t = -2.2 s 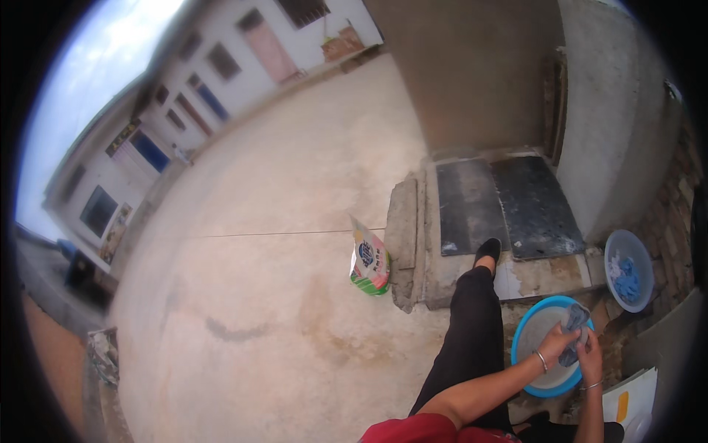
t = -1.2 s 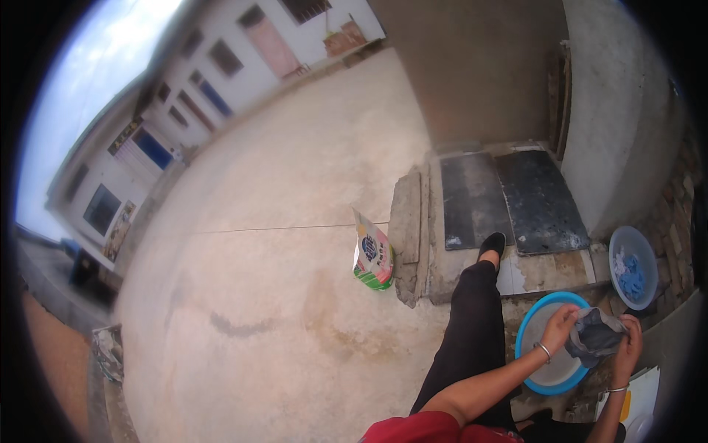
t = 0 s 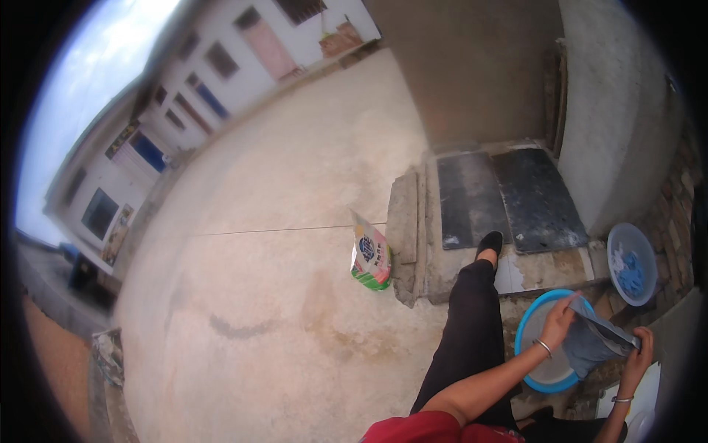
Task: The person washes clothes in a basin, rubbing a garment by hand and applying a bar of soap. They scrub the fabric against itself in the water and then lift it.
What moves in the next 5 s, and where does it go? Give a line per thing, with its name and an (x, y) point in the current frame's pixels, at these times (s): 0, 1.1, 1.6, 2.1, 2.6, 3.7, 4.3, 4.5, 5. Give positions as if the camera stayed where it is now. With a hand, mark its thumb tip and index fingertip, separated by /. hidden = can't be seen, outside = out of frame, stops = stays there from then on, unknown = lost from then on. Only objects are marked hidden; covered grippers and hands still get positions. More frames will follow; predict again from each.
grey underwear: (595, 341) (578, 335) (589, 339) (592, 349) (582, 348) (588, 347) (579, 346) (588, 357) (578, 342)
left hand: (572, 310)/(578, 294) (560, 305)/(565, 297) (566, 323)/(570, 306) (575, 314)/(579, 308) (569, 326)/(574, 313) (565, 324)/(575, 322) (574, 326)/(580, 326) (581, 346)/(586, 338) (580, 345)/(587, 335)
right hand: (636, 352)/(638, 333) (607, 347)/(603, 335) (621, 339)/(617, 338) (624, 345)/(622, 337) (610, 353)/(615, 343) (629, 350)/(626, 341) (601, 359)/(603, 356) (613, 346)/(607, 351) (578, 340)/(588, 323)

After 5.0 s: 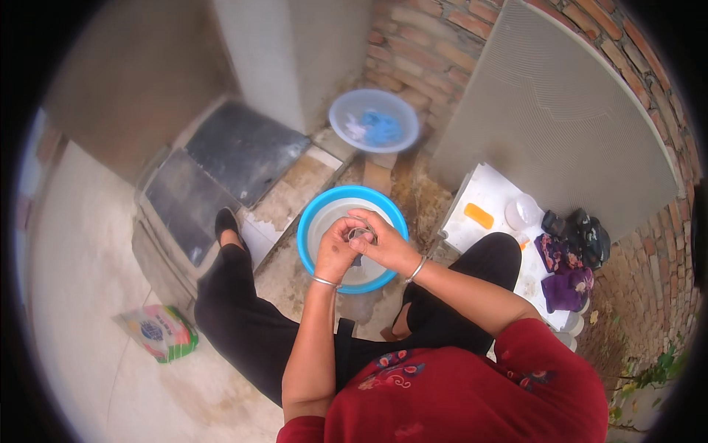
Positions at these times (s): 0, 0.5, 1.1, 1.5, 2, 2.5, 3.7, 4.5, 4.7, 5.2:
grey underwear: (360, 237) (357, 221) (351, 249) (352, 238) (341, 235) (354, 243) (349, 231) (345, 216) (348, 210) (332, 242)
left hand: (366, 236)/(364, 222) (323, 225)/(319, 228) (356, 237)/(355, 224) (333, 234)/(346, 225) (328, 231)/(341, 219) (337, 229)/(349, 220) (318, 217)/(319, 199) (296, 226)/(309, 225) (330, 231)/(353, 235) (337, 233)/(345, 216)
right hand: (354, 239)/(353, 214) (366, 193)/(365, 188) (340, 233)/(351, 240) (330, 221)/(337, 228) (319, 237)/(328, 243) (340, 210)/(346, 218) (367, 217)/(357, 213) (334, 225)/(341, 209) (333, 215)/(345, 201) (329, 262)/(328, 252)

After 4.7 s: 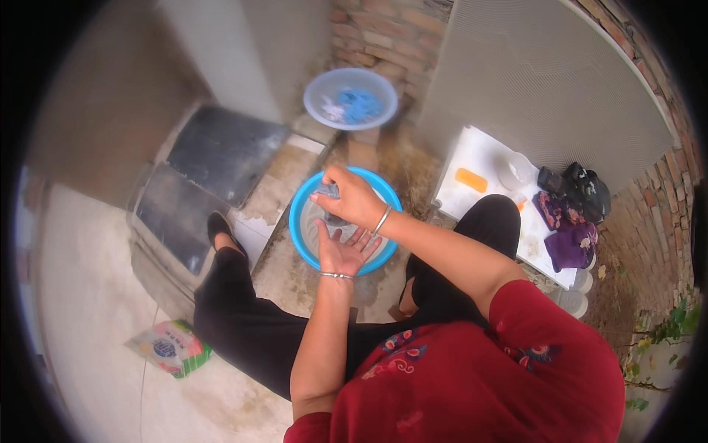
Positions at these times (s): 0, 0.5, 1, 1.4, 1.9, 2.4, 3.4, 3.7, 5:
grey underwear: (330, 195) (318, 231) (344, 222) (337, 229) (320, 222) (341, 228) (318, 225) (311, 228) (320, 216)
left hand: (316, 220)/(341, 219) (322, 220)/(329, 201) (324, 219)/(341, 202) (320, 219)/(334, 203) (310, 225)/(322, 206) (318, 221)/(336, 205) (312, 225)/(333, 204) (325, 219)/(334, 206) (329, 207)/(338, 197)
right hand: (315, 204)/(325, 186) (318, 253)/(315, 242) (329, 205)/(319, 198) (322, 212)/(312, 205) (310, 247)/(300, 239) (322, 212)/(314, 207) (318, 227)/(309, 210) (331, 234)/(320, 214) (338, 220)/(328, 199)

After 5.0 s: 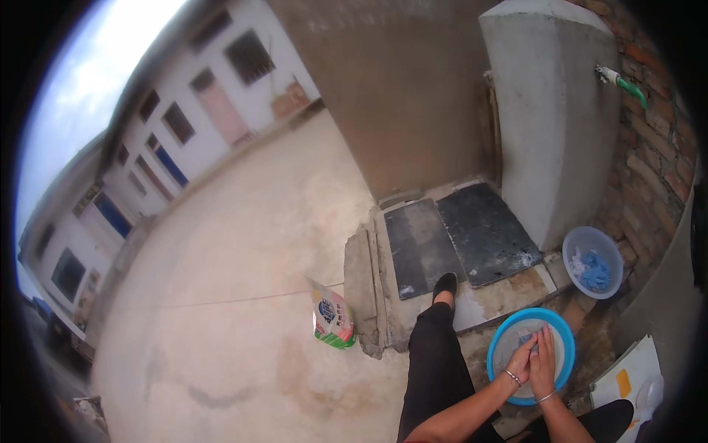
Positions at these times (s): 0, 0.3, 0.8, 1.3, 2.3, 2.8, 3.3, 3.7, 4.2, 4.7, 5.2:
grey underwear: (530, 338) (533, 343) (529, 340) (544, 348) (533, 345) (530, 344) (541, 327) (544, 336) (548, 339) (542, 356) (535, 357)
left hand: (539, 337)/(548, 334) (540, 340)/(551, 335) (540, 341)/(549, 336) (546, 340)/(555, 338) (542, 340)/(552, 336) (541, 339)/(552, 335) (533, 318)/(548, 312) (534, 328)/(537, 316) (511, 311)/(530, 312) (537, 336)/(543, 328) (531, 336)/(546, 333)
right hand: (539, 350)/(545, 330) (531, 353)/(536, 332) (536, 351)/(540, 332) (555, 336)/(561, 318) (551, 340)/(555, 323) (541, 349)/(545, 330) (566, 329)/(556, 324) (566, 335)/(564, 334) (584, 334)/(581, 332) (545, 327)/(546, 337) (528, 335)/(532, 345)

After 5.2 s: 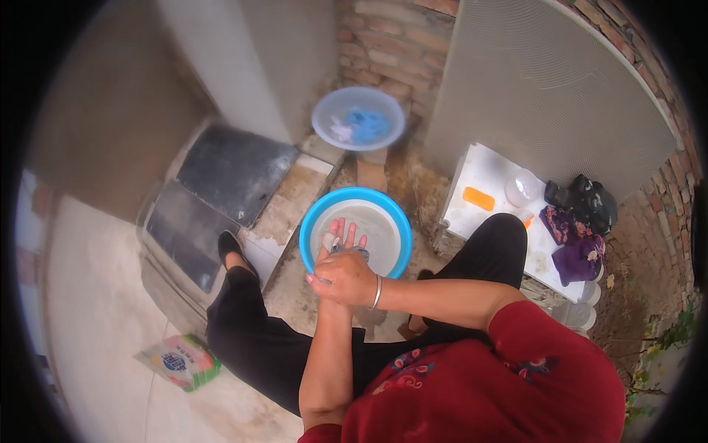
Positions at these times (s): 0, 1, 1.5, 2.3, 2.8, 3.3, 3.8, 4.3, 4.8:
grey underwear: (350, 253) (368, 217) (345, 236) (349, 231) (351, 229) (359, 256) (359, 246) (345, 245) (332, 273)
left hand: (328, 238)/(342, 222) (306, 230)/(319, 221) (310, 229)/(338, 216) (333, 226)/(323, 209) (310, 233)/(309, 228) (340, 240)/(349, 232) (347, 244)/(350, 231) (334, 245)/(347, 234) (334, 246)/(343, 234)
right hand: (319, 243)/(334, 246) (390, 167)/(380, 178) (358, 241)/(344, 224) (375, 221)/(374, 218) (373, 208)/(369, 196) (334, 303)/(350, 297) (344, 216)/(352, 228) (331, 236)/(338, 243) (328, 234)/(337, 243)

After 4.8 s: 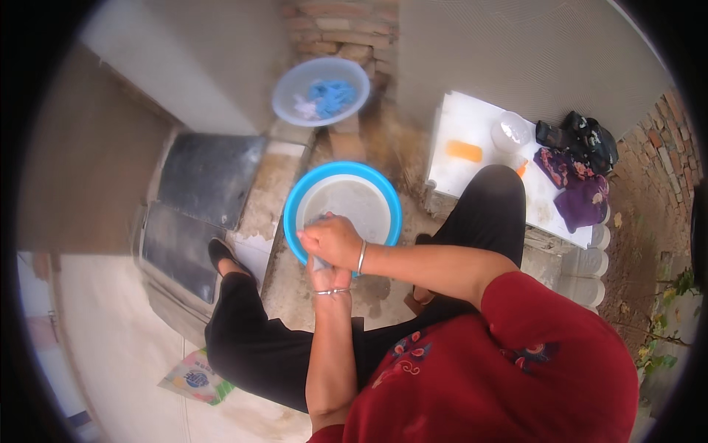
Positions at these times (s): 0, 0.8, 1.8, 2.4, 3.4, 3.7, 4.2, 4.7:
grey underwear: (319, 261) (345, 217) (331, 226) (327, 231) (319, 231) (316, 232) (322, 226) (327, 214)
orange soap bar: (464, 151) (464, 151) (464, 151) (464, 151) (464, 151) (460, 152) (466, 153) (310, 233)
left hand: (316, 232)/(324, 218) (289, 237)/(312, 208) (283, 235)/(315, 202) (283, 235)/(311, 201) (276, 233)/(300, 200) (276, 234)/(297, 204) (279, 234)/(300, 201) (299, 230)/(308, 203)
right hand: (305, 223)/(318, 230) (318, 285)/(302, 273) (337, 176)/(329, 158) (327, 185)/(318, 177) (450, 146)/(450, 133) (461, 161)/(460, 142) (462, 164)/(459, 149) (323, 243)/(298, 224)

